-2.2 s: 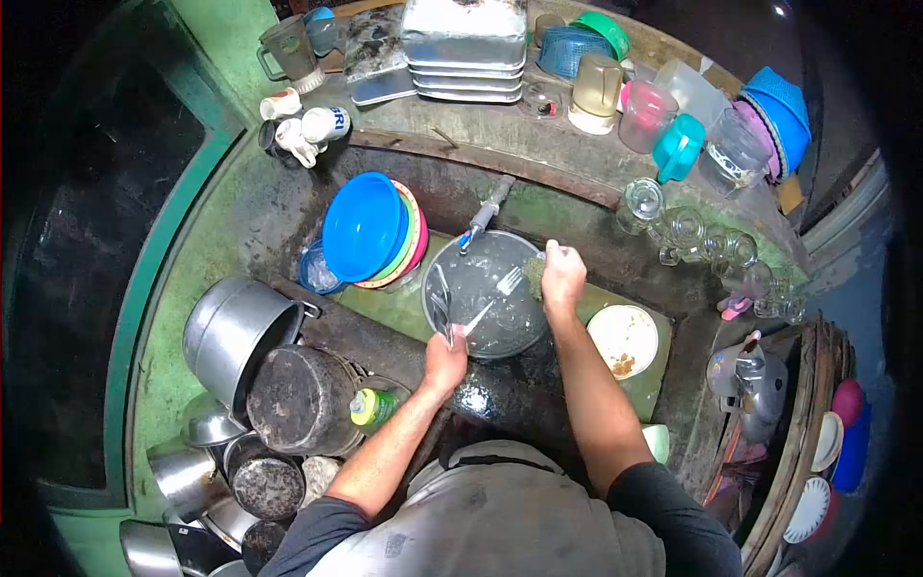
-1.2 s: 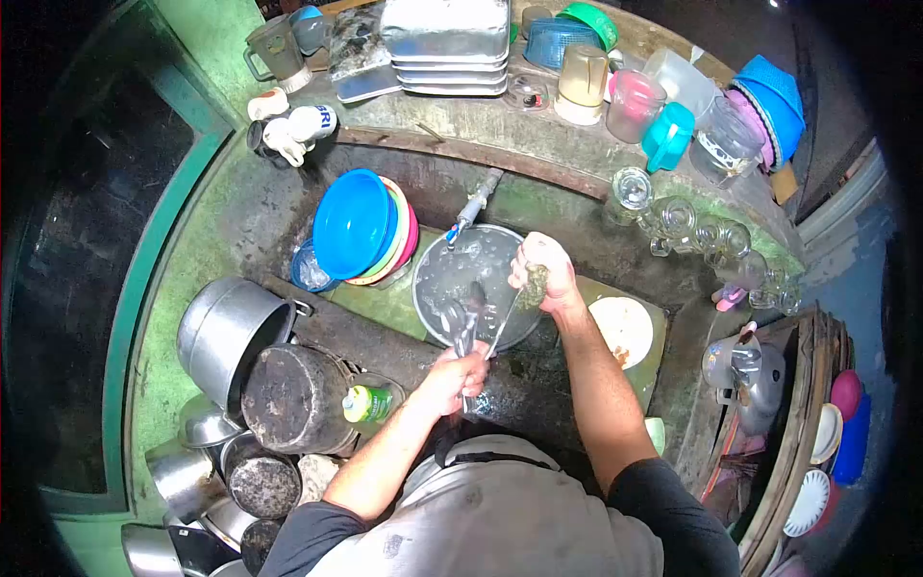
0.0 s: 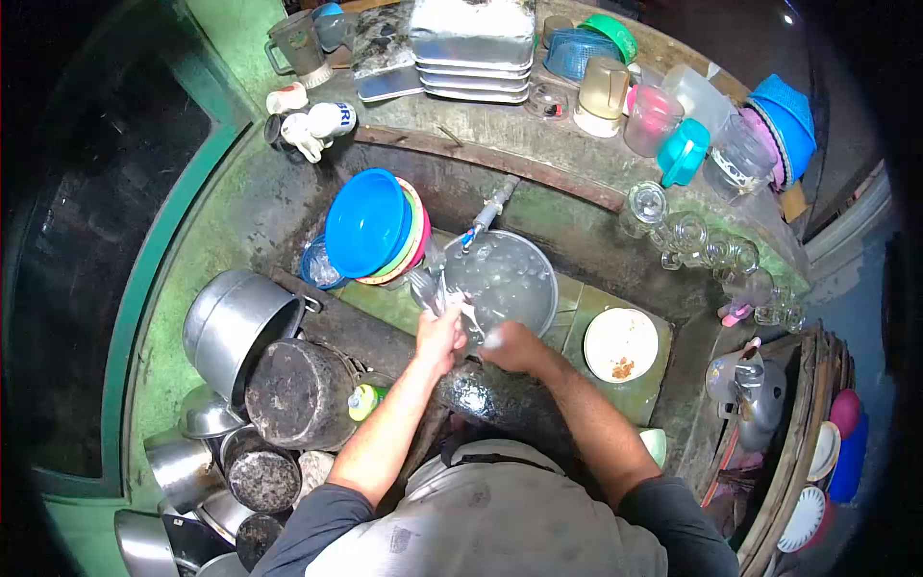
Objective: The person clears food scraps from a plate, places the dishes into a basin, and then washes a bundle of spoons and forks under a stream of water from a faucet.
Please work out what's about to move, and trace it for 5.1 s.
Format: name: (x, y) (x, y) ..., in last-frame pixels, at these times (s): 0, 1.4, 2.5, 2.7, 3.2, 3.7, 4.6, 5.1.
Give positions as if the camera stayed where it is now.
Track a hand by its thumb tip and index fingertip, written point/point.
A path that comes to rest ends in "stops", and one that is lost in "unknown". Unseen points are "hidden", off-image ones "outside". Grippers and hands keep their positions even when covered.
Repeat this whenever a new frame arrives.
bundle of metal spoons and forks: (431, 300) (468, 327) (431, 291) (446, 312) (471, 333) (481, 322) (479, 332) (469, 322)
green scouring pad: (492, 343) (508, 298) (504, 351) (523, 308) (513, 303) (512, 302) (512, 306) (495, 334)
left hand: (458, 298)/(463, 299) (492, 345)/(493, 357) (451, 293)/(460, 304) (466, 312)/(471, 310) (488, 339)/(489, 342) (487, 346)/(484, 340) (494, 335)/(494, 349) (489, 338)/(494, 344)
right hand: (484, 354)/(490, 351) (501, 291)/(513, 280) (494, 356)/(500, 358) (517, 308)/(523, 300) (508, 298)/(511, 288) (511, 283)/(512, 280) (516, 285)/(520, 278) (494, 312)/(489, 316)

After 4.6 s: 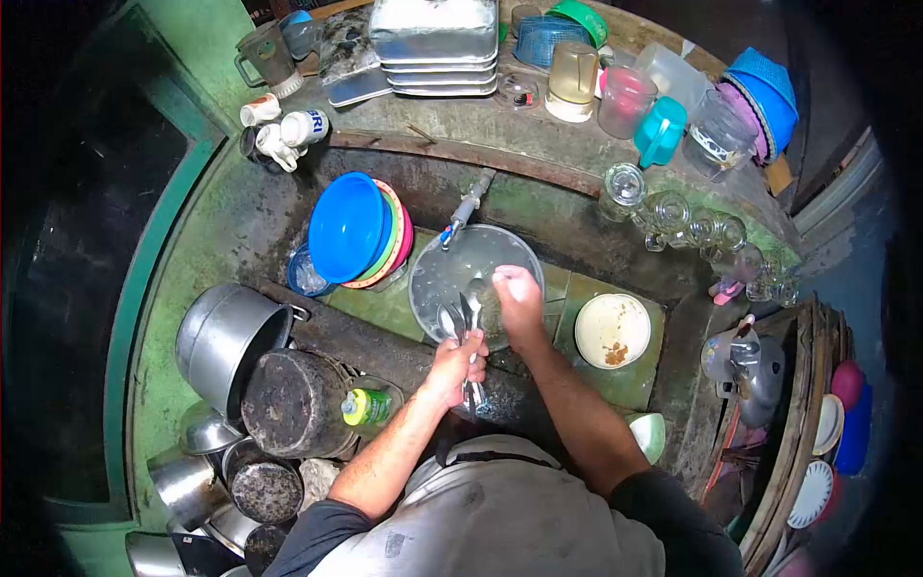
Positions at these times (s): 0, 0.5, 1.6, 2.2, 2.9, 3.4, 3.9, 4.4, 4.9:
bundle of metal spoons and forks: (461, 329) (453, 320) (433, 323) (497, 356) (475, 336) (461, 328) stops
green scouring pad: (493, 300) (479, 329) (505, 335) (515, 339) (517, 300) (501, 295) (478, 324) (495, 323) (490, 323)
left hand: (477, 331)/(478, 344) (474, 334)/(479, 340) (447, 332)/(456, 328) (490, 367)/(490, 366) (495, 343)/(500, 353) (480, 335)/(486, 346) (473, 344)/(477, 344) (478, 340)/(479, 334) (481, 338)/(480, 339)
right hand: (496, 278)/(499, 271) (477, 308)/(472, 311) (497, 319)/(495, 320) (519, 311)/(514, 312) (525, 276)/(531, 275) (495, 286)/(493, 290) (476, 305)/(479, 294) (494, 282)/(489, 292) (490, 292)/(487, 292)

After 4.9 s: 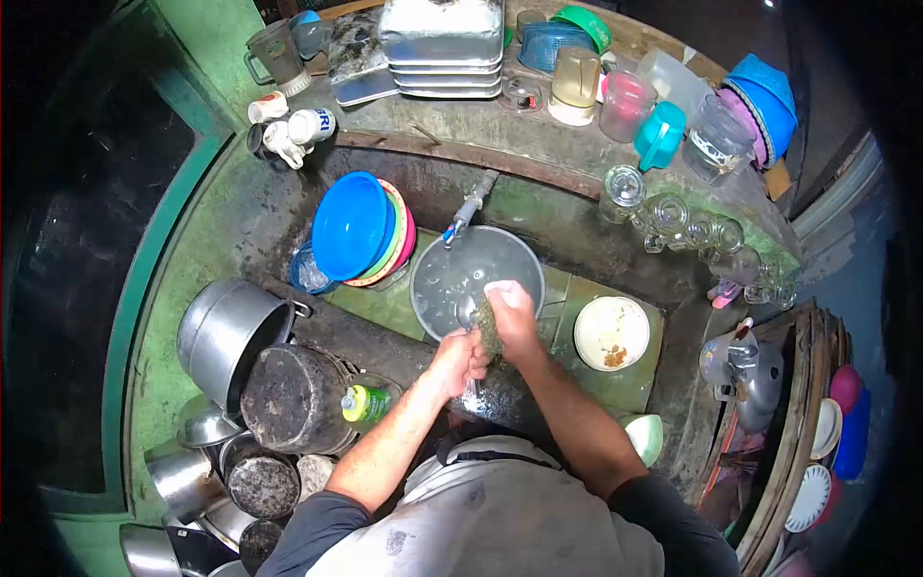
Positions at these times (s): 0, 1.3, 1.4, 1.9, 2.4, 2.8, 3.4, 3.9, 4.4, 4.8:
bundle of metal spoons and forks: (469, 323) (467, 324) (461, 323) (472, 320) (496, 339) (487, 326) (522, 331) (560, 348) (480, 336) (455, 326)
green scouring pad: (490, 320) (484, 308) (489, 298) (501, 302) (508, 308) (534, 300) (574, 318) (561, 377) (631, 431) hidden
left hand: (482, 335)/(481, 335) (479, 335)/(483, 350) (478, 333)/(486, 345) (489, 335)/(496, 337) (494, 358)/(500, 369) (490, 350)/(500, 347) (526, 370)/(534, 359) (567, 363)/(569, 368) (488, 335)/(492, 330) (452, 310)/(454, 310)
right hand: (491, 289)/(488, 289) (482, 287)/(498, 284) (489, 280)/(503, 275) (500, 282)/(515, 282) (510, 282)/(522, 285) (550, 260)/(552, 265) (591, 278)/(582, 292) (562, 368)/(564, 355) (636, 415)/(645, 420) (548, 355)/(554, 358)

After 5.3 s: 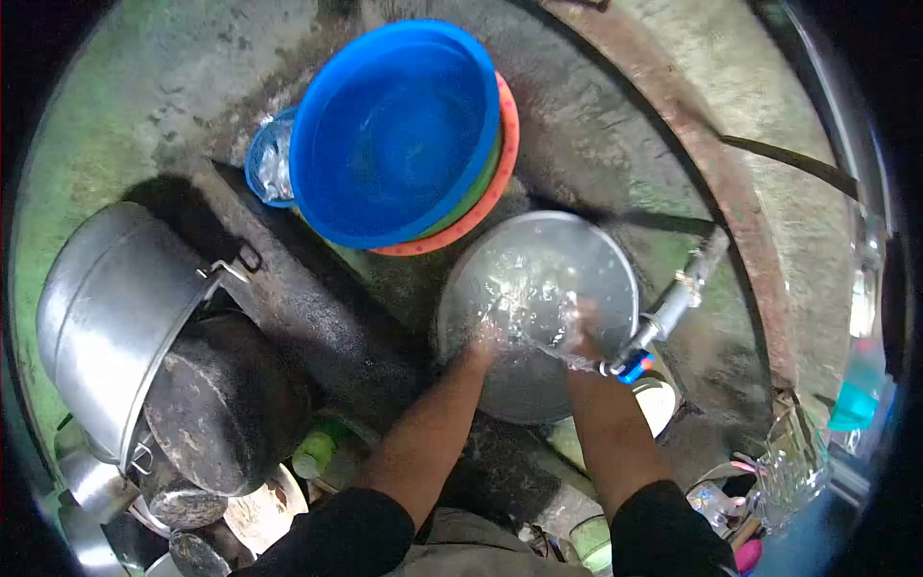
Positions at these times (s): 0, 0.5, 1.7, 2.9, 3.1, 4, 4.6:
bundle of metal spoons and forks: (508, 338) (527, 311) (569, 381) (526, 331) (505, 337) (477, 318) (516, 336)
left hand: (488, 304)/(487, 307) (519, 299)/(530, 294) (558, 347)/(564, 304) (524, 315)/(546, 325) (509, 314)/(519, 318) (486, 305)/(502, 311) (516, 326)/(527, 325)
right hand: (559, 309)/(566, 309) (510, 316)/(514, 303) (579, 367)/(571, 374) (533, 392)/(532, 361) (524, 405)/(522, 376) (553, 342)/(548, 340) (529, 360)/(522, 368)

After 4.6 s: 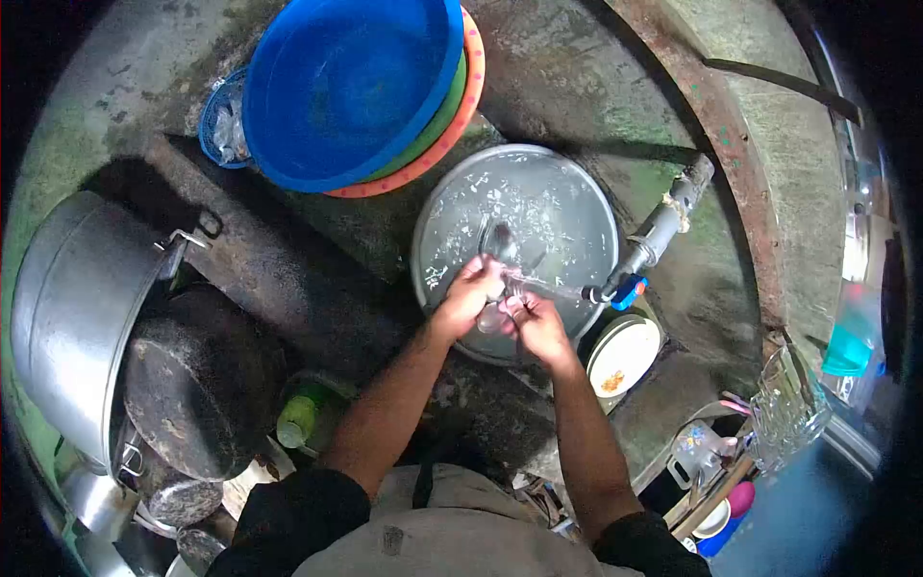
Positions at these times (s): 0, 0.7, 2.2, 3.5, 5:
bundle of metal spoons and forks: (493, 274) (479, 275) (520, 292) (483, 274) (464, 285)
left hand: (493, 263)/(504, 262) (478, 246)/(496, 248) (521, 292)/(519, 277) (506, 282)/(506, 279) (483, 281)/(489, 269)
right hand: (509, 298)/(502, 307) (491, 340)/(496, 318) (527, 293)/(520, 290) (537, 260)/(548, 243) (524, 289)/(519, 291)

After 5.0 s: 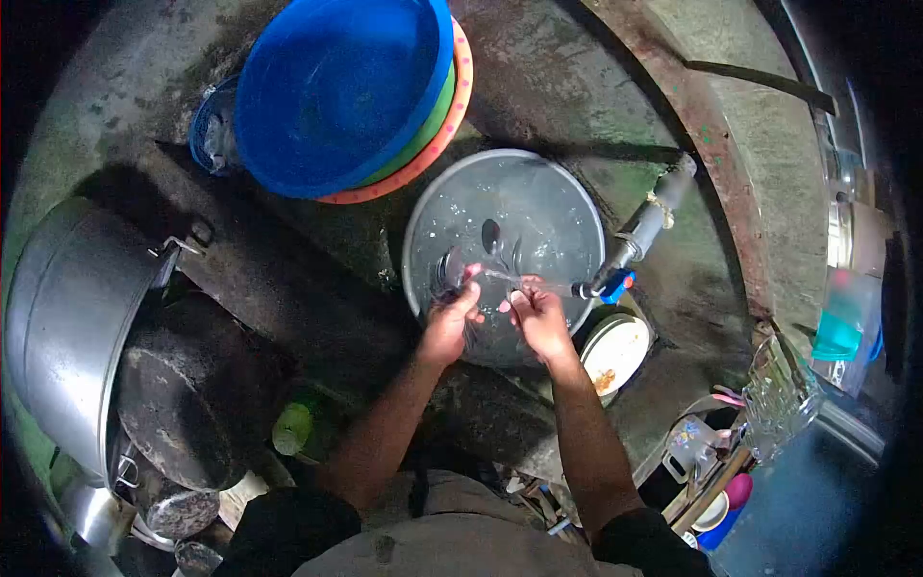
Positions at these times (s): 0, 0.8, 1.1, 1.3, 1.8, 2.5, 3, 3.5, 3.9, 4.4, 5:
bundle of metal spoons and forks: (454, 288) (469, 252) (485, 270) (466, 264) (464, 273) (441, 276) (451, 266) (460, 276) (479, 278) (462, 278) (456, 273)
left hand: (473, 284)/(479, 272) (486, 241)/(490, 249) (502, 266)/(508, 271) (475, 246)/(488, 248) (493, 281)/(493, 272) (461, 256)/(464, 251) (471, 255)/(478, 253) (472, 254)/(485, 256) (466, 300)/(487, 283) (474, 259)/(482, 256) (464, 253)/(473, 237)
right hand: (514, 290)/(509, 292) (534, 273)/(534, 266) (534, 250)/(526, 242) (505, 316)/(513, 282) (499, 296)/(499, 280) (455, 284)/(459, 280) (532, 292)/(525, 304) (528, 300)/(522, 317) (471, 338)/(468, 329) (506, 321)/(511, 289) (468, 303)/(469, 293)

